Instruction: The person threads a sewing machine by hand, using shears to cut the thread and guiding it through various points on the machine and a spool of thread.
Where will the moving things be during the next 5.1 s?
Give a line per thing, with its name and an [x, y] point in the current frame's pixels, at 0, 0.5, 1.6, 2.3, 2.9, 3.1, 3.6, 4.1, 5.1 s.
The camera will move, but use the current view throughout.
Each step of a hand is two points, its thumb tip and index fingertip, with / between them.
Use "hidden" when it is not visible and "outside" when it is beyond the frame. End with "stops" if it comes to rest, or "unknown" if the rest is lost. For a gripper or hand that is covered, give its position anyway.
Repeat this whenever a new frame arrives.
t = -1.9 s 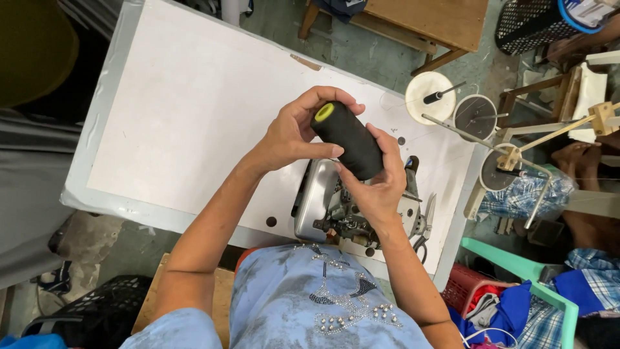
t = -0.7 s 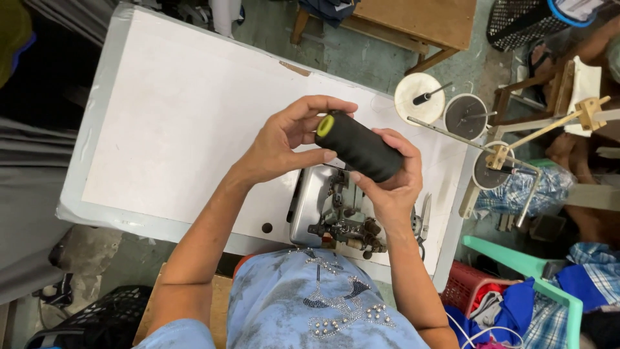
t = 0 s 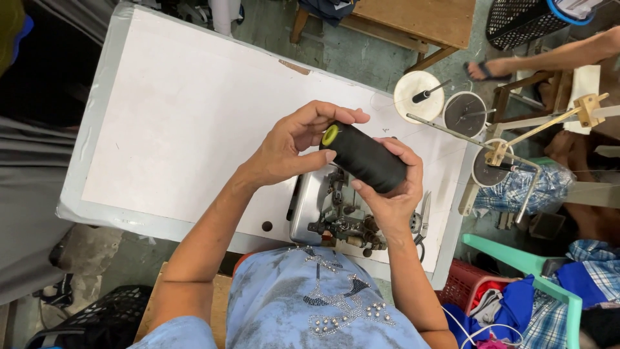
black thread spool with yellow core: [364, 157] [366, 159] [379, 148] [373, 146] [374, 146] [370, 144] [376, 144] [389, 143] [428, 162]
left hand: [341, 156]/[355, 121] [343, 157]/[360, 131] [349, 142]/[353, 136] [341, 135]/[342, 134] [342, 144]/[343, 143] [334, 135]/[337, 133] [356, 145]/[342, 108] [376, 143]/[374, 101] [412, 145]/[408, 130]
right hand: [354, 179]/[393, 147] [363, 182]/[387, 151] [361, 166]/[405, 152] [353, 159]/[401, 151] [355, 154]/[403, 148] [354, 154]/[402, 146] [372, 155]/[385, 165] [376, 169]/[415, 141] [401, 179]/[454, 163]

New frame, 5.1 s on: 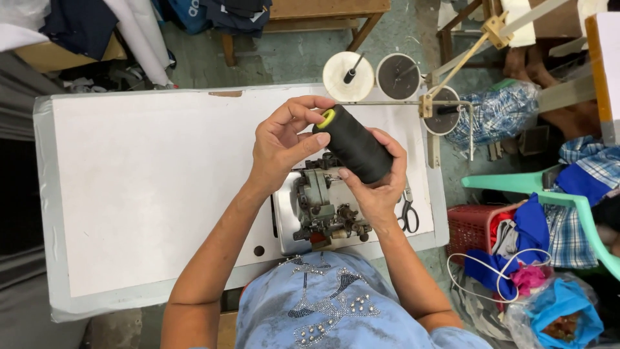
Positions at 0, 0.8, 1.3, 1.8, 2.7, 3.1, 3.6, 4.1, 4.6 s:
black thread spool with yellow core: [354, 143] [401, 160] [400, 171] [386, 181] [372, 170] [368, 167] [370, 172] [392, 172] [382, 178]
left hand: [328, 136]/[321, 122] [370, 152]/[371, 140] [373, 165]/[396, 164] [374, 179]/[369, 138] [358, 157]/[352, 137] [356, 150]/[348, 133] [358, 144]/[363, 148] [354, 156]/[353, 165] [350, 164]/[349, 167]
right hand: [340, 168]/[381, 134] [378, 174]/[427, 154] [386, 180]/[428, 169] [382, 191]/[399, 193] [368, 201]/[382, 158] [369, 193]/[375, 157] [392, 172]/[368, 171] [409, 167]/[391, 164] [398, 167]/[378, 167]

